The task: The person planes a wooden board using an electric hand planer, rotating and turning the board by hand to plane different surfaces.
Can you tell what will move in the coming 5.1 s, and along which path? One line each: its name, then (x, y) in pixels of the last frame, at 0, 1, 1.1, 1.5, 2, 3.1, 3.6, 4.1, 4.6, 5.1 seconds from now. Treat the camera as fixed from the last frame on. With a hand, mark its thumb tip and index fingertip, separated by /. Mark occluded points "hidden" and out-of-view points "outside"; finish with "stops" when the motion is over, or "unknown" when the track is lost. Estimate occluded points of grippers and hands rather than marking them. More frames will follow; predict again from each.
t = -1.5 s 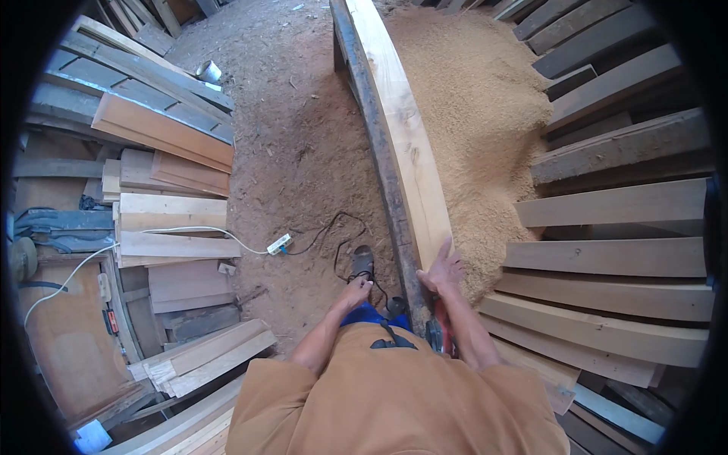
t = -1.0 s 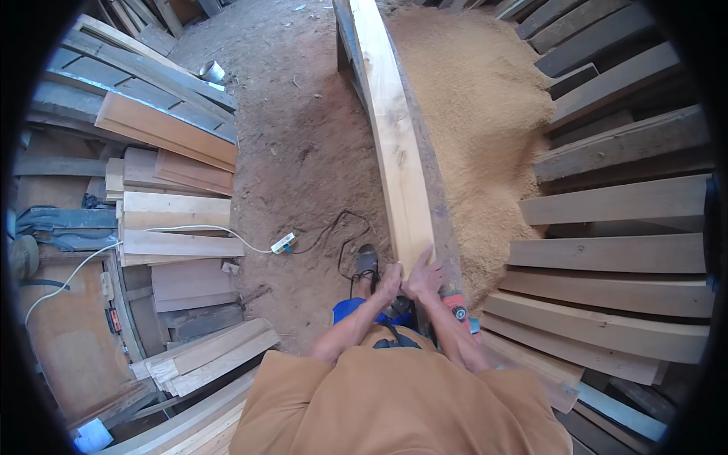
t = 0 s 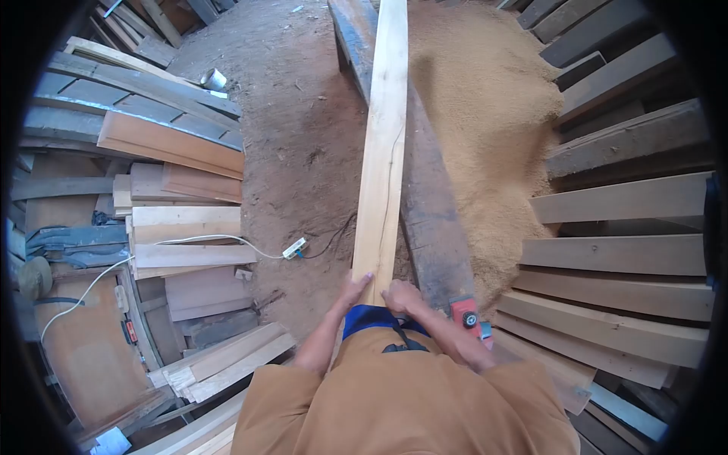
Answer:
long pale wooden board: (383, 154) (394, 142) (401, 149) (387, 86) hidden (418, 156) (412, 147) stops
red and teal electric hand planer: (470, 324) (470, 324) (470, 324) (470, 324) (469, 340) (463, 310) (434, 246) (422, 221) (424, 249) (409, 123)
left hand: (371, 272)/(369, 268) (400, 272)/(401, 273) (400, 272)/(406, 267) (351, 348)/(403, 243) unknown
right hand: (382, 292)/(393, 292) (421, 286)/(425, 289) (429, 280)/(430, 283) (494, 353)/(479, 315) (473, 361)/(483, 344) (471, 329)/(465, 323) (437, 258)/(443, 241) (428, 231)/(428, 221) (424, 267)/(429, 257) (409, 107)/(415, 117)

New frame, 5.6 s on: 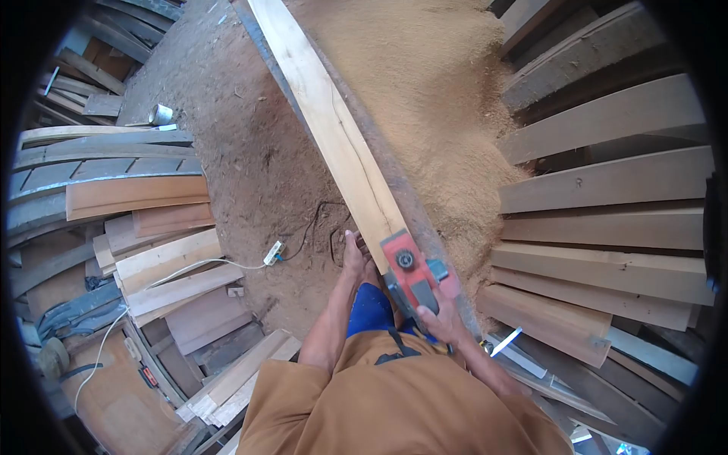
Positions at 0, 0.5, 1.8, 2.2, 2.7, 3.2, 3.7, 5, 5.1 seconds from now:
long pale wooden board: (338, 136) (338, 136) (338, 136) (338, 136) (318, 102) (324, 116) (290, 136) (307, 121) (302, 124)
red and teal electric hand planer: (416, 282) (344, 140) (367, 156) (317, 74) (422, 195) (465, 293) (451, 297) stops
left hand: (346, 229)/(368, 227) (353, 225)/(365, 219) (352, 223)/(365, 219) (356, 228)/(366, 226) (364, 222)/(359, 220) (385, 243)/(367, 239) (338, 280)/(317, 271) (354, 273)/(334, 249) (345, 276)/(316, 254)
right hand: (416, 303)/(422, 276) (329, 130)/(344, 121) (359, 157)/(370, 152) (302, 54)/(315, 59) (425, 186)/(421, 191) (461, 301)/(471, 279) (447, 311)/(452, 302) (448, 310)/(455, 310) (448, 310)/(454, 307)

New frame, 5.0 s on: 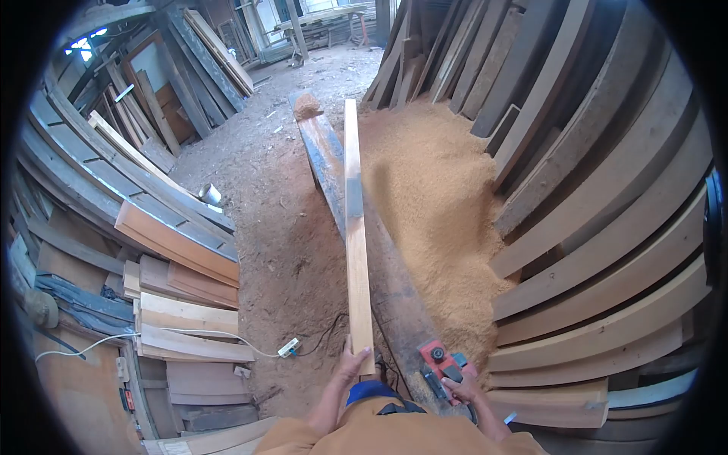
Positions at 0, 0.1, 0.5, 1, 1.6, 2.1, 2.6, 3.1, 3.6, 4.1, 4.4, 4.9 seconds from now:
long pale wooden board: (356, 233) (353, 234) (365, 237) (366, 241) (350, 246) (355, 246) (344, 257) (349, 254) (344, 251) (335, 245) (347, 241) (363, 242)
left hand: (370, 349)/(355, 333) (362, 350)/(341, 333) (337, 348)/(312, 336) (358, 352)/(344, 350) (356, 366)/(343, 365) (388, 368)/(372, 367) (360, 373)/(349, 372) (380, 371)/(369, 372) (370, 371)/(359, 371) (373, 371)/(369, 372) (379, 344)/(377, 347) (383, 320)/(389, 324)
right hand: (443, 382)/(449, 386) (443, 382)/(449, 384) (444, 382)/(450, 384) (444, 381)/(451, 386) (444, 380)/(451, 386) (443, 381)/(449, 386) (416, 365)/(429, 364) (382, 377)/(398, 376) (373, 378)/(391, 374) (377, 376)/(393, 374) (395, 338)/(402, 339) (447, 383)/(459, 372)

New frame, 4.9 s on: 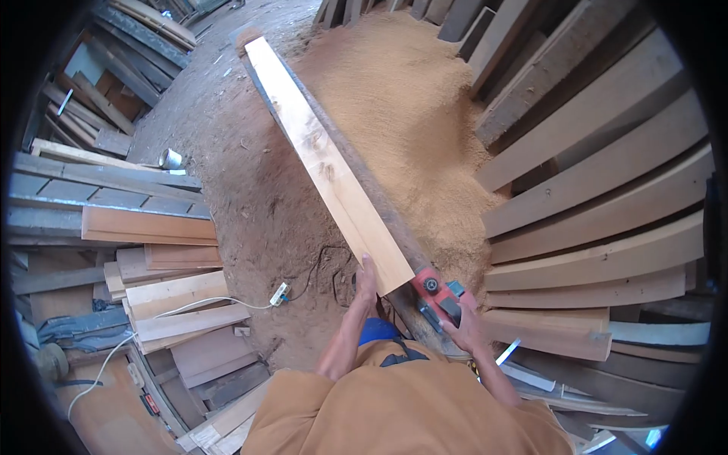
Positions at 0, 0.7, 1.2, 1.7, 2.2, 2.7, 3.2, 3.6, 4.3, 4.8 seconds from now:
long pale wooden board: (326, 171) (332, 163) (329, 151) (328, 154) (326, 157) (328, 163) (329, 163) (325, 157) (323, 152) (305, 163)
red and teal electric hand planer: (441, 301) (441, 322) stops
left hand: (364, 255)/(373, 257) (361, 293)/(357, 302) (362, 299)/(361, 306) (367, 296)/(367, 303) (365, 300)/(364, 303) (360, 301)/(361, 305) (365, 298)/(365, 303) (361, 298)/(360, 303) (364, 296)/(362, 300) (366, 291)/(357, 293)
right hand: (445, 320)/(456, 305) (441, 287)/(456, 266) (387, 276)/(411, 232) (388, 280)/(409, 235) (397, 262)/(417, 223) (389, 277)/(409, 232) (390, 278)/(409, 232) (397, 267)/(414, 227) (391, 280)/(412, 233) (366, 315)/(388, 269)

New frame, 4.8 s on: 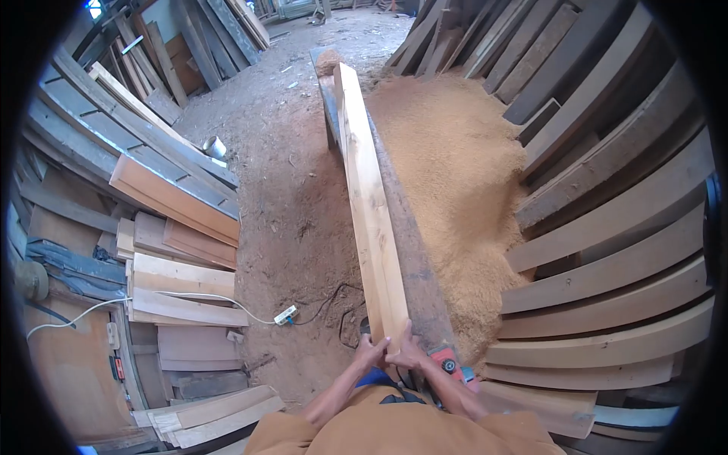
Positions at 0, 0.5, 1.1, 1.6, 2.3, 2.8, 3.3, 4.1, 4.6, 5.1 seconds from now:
long pale wooden board: (370, 205) (378, 205) (376, 205) (380, 207) (373, 213) (376, 225) (391, 190) (331, 179) (348, 184) (448, 154)
left hand: (389, 337)/(377, 337) (399, 359)/(396, 341) (389, 366)/(372, 346) (400, 372)/(397, 355) (386, 393)/(388, 373) (396, 371)/(405, 357) (358, 398)/(405, 351) (277, 360)/(321, 310) (300, 374)/(349, 326) (402, 352)/(457, 284)
right hand: (385, 359)/(415, 322) (382, 341)/(402, 330) (370, 345)/(395, 336) (382, 353)/(407, 342) (367, 370)/(391, 358) (414, 355)/(412, 340) (528, 422)/(491, 321) outside/(504, 293) (510, 442)/(512, 287) (596, 384)/(567, 271)

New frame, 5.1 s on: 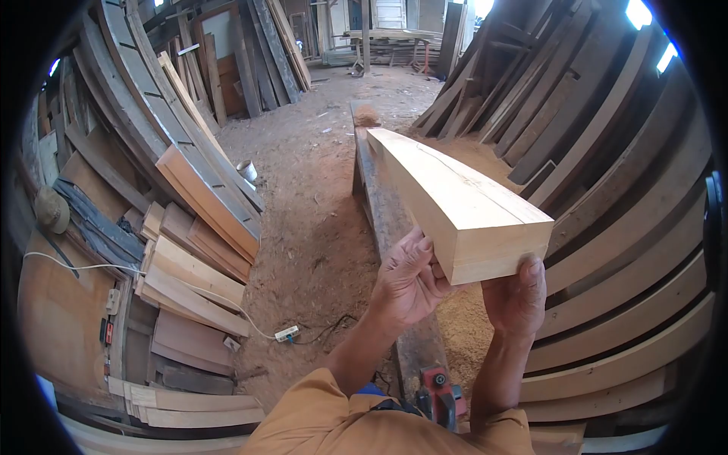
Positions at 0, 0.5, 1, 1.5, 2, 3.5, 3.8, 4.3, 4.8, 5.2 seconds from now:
long pale wooden board: (455, 199) (454, 201) (457, 202) (442, 202) (442, 208) (401, 247) stops
red and teal electric hand planer: (440, 398) (440, 398) (440, 398) (440, 398) (439, 397) (397, 261) (387, 204) (382, 159) (400, 216) (390, 163)
left hand: (418, 241)/(447, 219) (418, 242)/(447, 224) (422, 242)/(451, 223) (406, 245)/(436, 225) (407, 251)/(436, 232) (377, 357)/(372, 345) (385, 287)/(374, 294) (403, 285)/(385, 278) (411, 295)/(393, 279) (413, 289)/(386, 276)
right hand: (536, 262)/(510, 218) (534, 265)/(507, 220) (538, 265)/(509, 218) (464, 346)/(466, 344) (436, 412)/(442, 403) (396, 263)/(398, 275) (388, 198)/(388, 211) (382, 145)/(381, 153) (402, 224)/(401, 229) (391, 152)/(391, 161)

